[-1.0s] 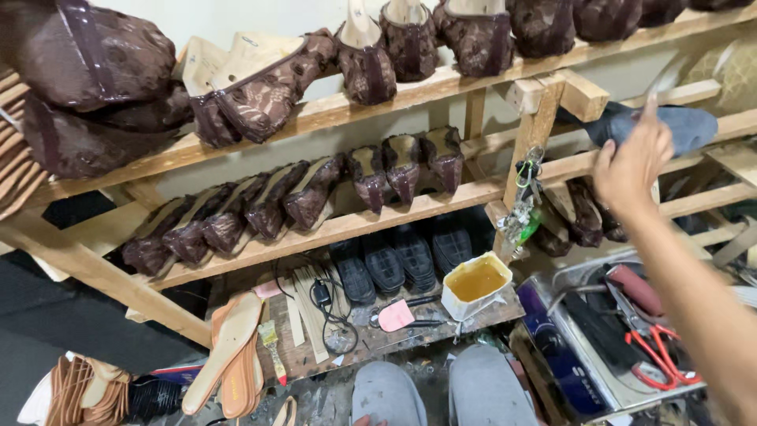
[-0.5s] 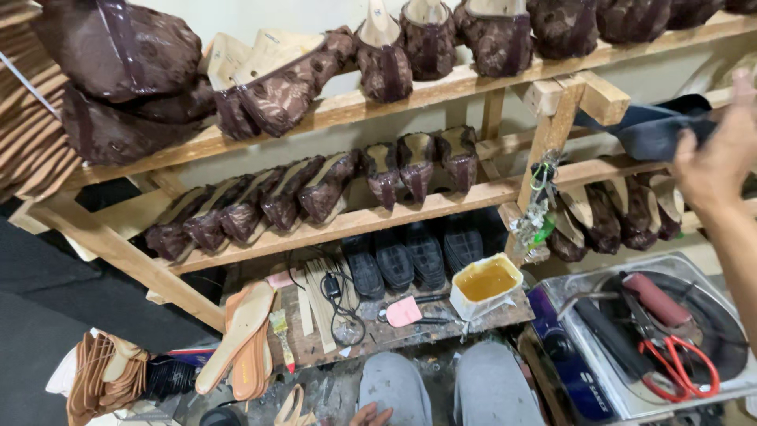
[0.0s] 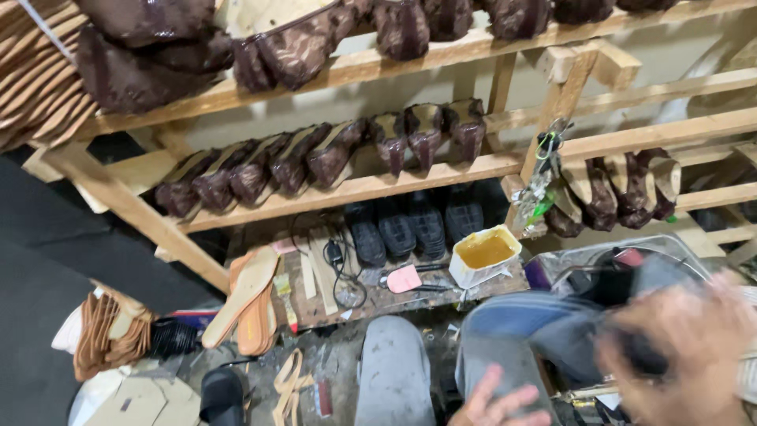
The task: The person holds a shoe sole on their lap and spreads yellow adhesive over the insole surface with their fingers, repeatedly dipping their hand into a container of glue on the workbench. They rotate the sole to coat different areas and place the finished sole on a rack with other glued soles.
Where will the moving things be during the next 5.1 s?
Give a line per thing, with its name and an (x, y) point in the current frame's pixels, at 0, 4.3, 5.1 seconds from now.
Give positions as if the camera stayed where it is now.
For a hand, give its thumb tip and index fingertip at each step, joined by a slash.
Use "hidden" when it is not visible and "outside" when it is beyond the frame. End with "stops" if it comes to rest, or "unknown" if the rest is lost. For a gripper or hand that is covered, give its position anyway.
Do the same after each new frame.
brown lace shoe on a last with tan insole: (296, 43) (302, 73) (402, 362)
left hand: (493, 391)/(504, 360) (255, 42)/(269, 46) (362, 374)/(394, 325)
right hand: (600, 346)/(619, 333) (508, 362)/(532, 325) (458, 397)/(488, 317)

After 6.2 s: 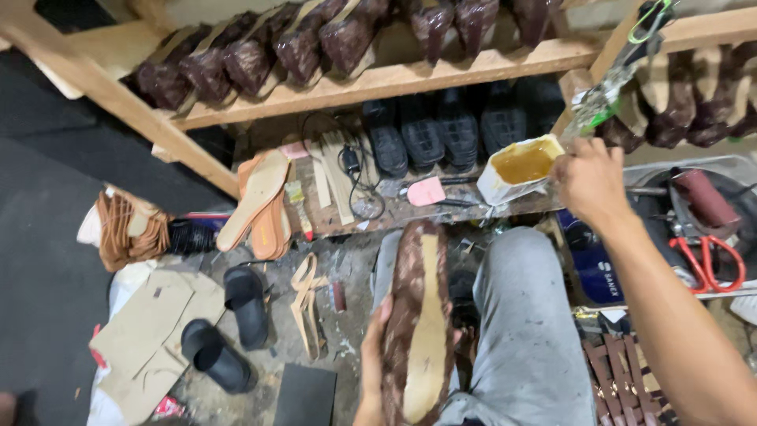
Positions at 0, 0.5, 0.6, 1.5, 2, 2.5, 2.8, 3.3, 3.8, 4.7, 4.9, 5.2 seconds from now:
brown lace shoe on a last with tan insole: (418, 322) (450, 313) (452, 315) (464, 316) (462, 315) (458, 316) (459, 318) (455, 317) (439, 302) (456, 301) (455, 308) (458, 313)
left hand: (382, 303)/(433, 297) (408, 295)/(462, 287) (410, 297)/(457, 282) (415, 299)/(451, 290) (421, 295)/(458, 290) (419, 298)/(452, 290) (421, 300)/(446, 289) (419, 299)/(443, 288) (397, 302)/(409, 258) (422, 318)/(418, 251) (424, 321)/(420, 254) (426, 321)/(423, 257)
right hand: (563, 178)/(550, 175) (513, 361)/(467, 290) (519, 379)/(465, 299) (506, 393)/(476, 333) (504, 410)/(472, 349) (505, 409)/(470, 359) (500, 407)/(468, 364) (501, 382)/(474, 351) (552, 183)/(528, 160) (507, 381)/(470, 319) (506, 383)/(470, 324) (508, 385)/(474, 329)

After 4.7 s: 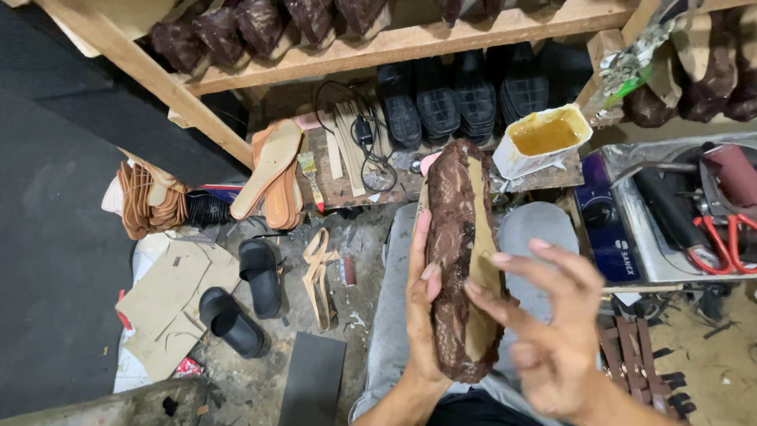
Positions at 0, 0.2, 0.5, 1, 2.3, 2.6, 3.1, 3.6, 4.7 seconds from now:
brown lace shoe on a last with tan insole: (462, 260) (461, 266) (464, 271) (469, 275) (471, 278) (470, 278) (470, 280) (471, 281) (441, 259)
left hand: (427, 274)/(426, 212) (429, 276)/(429, 214) (431, 277)/(432, 217) (437, 280)/(440, 220) (439, 279)/(444, 223) (429, 286)/(440, 223) (442, 291)/(442, 226) (439, 296)/(442, 227) (477, 307)/(396, 245)
right hand: (510, 332)/(476, 276) (508, 335)/(475, 282) (511, 337)/(479, 286) (509, 355)/(477, 301) (507, 368)/(473, 326) (508, 351)/(478, 315) (517, 334)/(488, 302) (516, 324)/(491, 291) (570, 152)/(549, 125)

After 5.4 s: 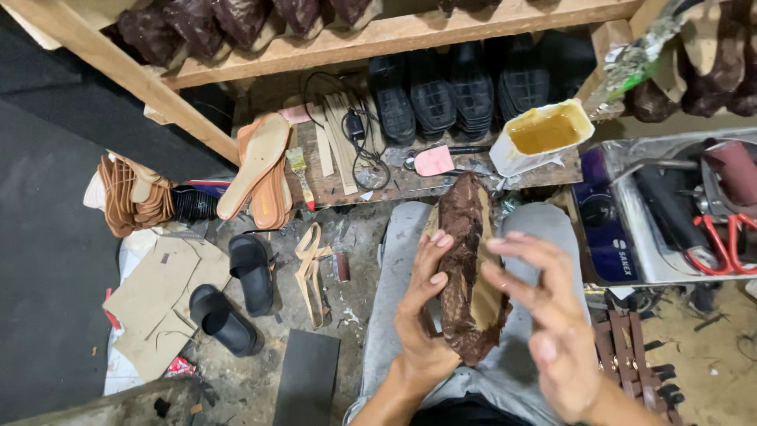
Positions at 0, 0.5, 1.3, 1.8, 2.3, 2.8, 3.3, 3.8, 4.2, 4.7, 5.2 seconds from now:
brown lace shoe on a last with tan insole: (470, 267) (479, 298) (482, 307) stops
left hand: (500, 317)/(444, 279) (511, 345)/(455, 309) (513, 359)/(462, 310) (503, 355)/(465, 304) (496, 354)/(464, 303) (504, 357)/(465, 302) (509, 357)/(468, 302) (502, 356)/(470, 305) (501, 356)/(469, 309) (509, 361)/(472, 312) (510, 365)/(471, 315)
right hand: (537, 325)/(487, 264) (549, 373)/(500, 309) (559, 406)/(501, 338) (553, 398)/(499, 337) (544, 395)/(497, 339) (536, 392)/(503, 351) (530, 391)/(500, 353) (541, 401)/(505, 362) (547, 399)/(510, 362) (545, 377)/(511, 336) (542, 350)/(508, 317)

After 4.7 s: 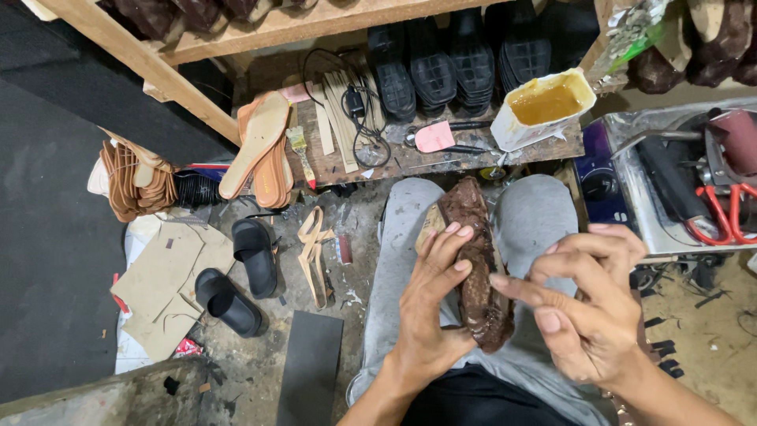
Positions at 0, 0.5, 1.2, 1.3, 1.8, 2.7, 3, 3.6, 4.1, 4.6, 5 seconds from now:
brown lace shoe on a last with tan insole: (478, 264) (478, 265) (480, 267) (480, 270) (470, 269) (454, 237) (467, 243) (469, 263) (475, 277) (482, 286) (482, 292)
left hand: (505, 315)/(468, 264) (506, 319)/(467, 266) (503, 316)/(466, 264) (503, 319)/(467, 263) (495, 316)/(444, 248) (486, 277)/(430, 234) (495, 291)/(445, 241) (494, 306)/(445, 250) (498, 327)/(447, 248) (505, 333)/(453, 248) (509, 341)/(460, 249)
right hand: (538, 320)/(506, 286) (536, 295)/(504, 268) (535, 329)/(503, 294) (533, 335)/(502, 299) (542, 273)/(514, 258) (541, 207)/(512, 188) (541, 325)/(479, 268) (537, 319)/(478, 269) (519, 329)/(484, 272) stops

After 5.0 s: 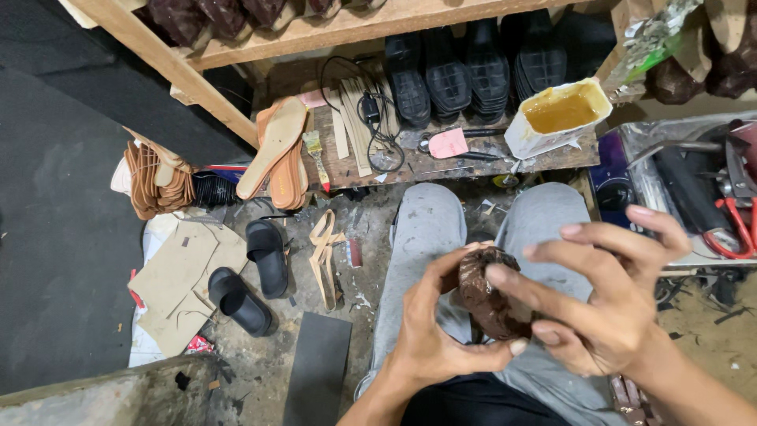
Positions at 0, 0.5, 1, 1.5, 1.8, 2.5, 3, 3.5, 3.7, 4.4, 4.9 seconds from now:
brown lace shoe on a last with tan insole: (494, 293) (495, 296) (422, 290) (461, 293) (483, 289) (479, 305) (480, 312) stops
left hand: (520, 343)/(473, 251) (516, 347)/(472, 251) (347, 273)/(400, 226) (411, 283)/(442, 233) (454, 287)/(461, 222) (458, 306)/(453, 231) (457, 307)/(458, 233) (454, 303)/(464, 236) (453, 296)/(464, 235) (447, 291)/(464, 229) (458, 297)/(463, 238)
right hand: (532, 328)/(500, 273) (522, 327)/(497, 279) (602, 121)/(590, 92) (586, 131)/(570, 129) (554, 263)/(520, 217) (509, 292)/(492, 238) (517, 303)/(492, 248) (513, 305)/(494, 257) (511, 305)/(495, 257) (505, 313)/(487, 269) (508, 310)/(498, 263)

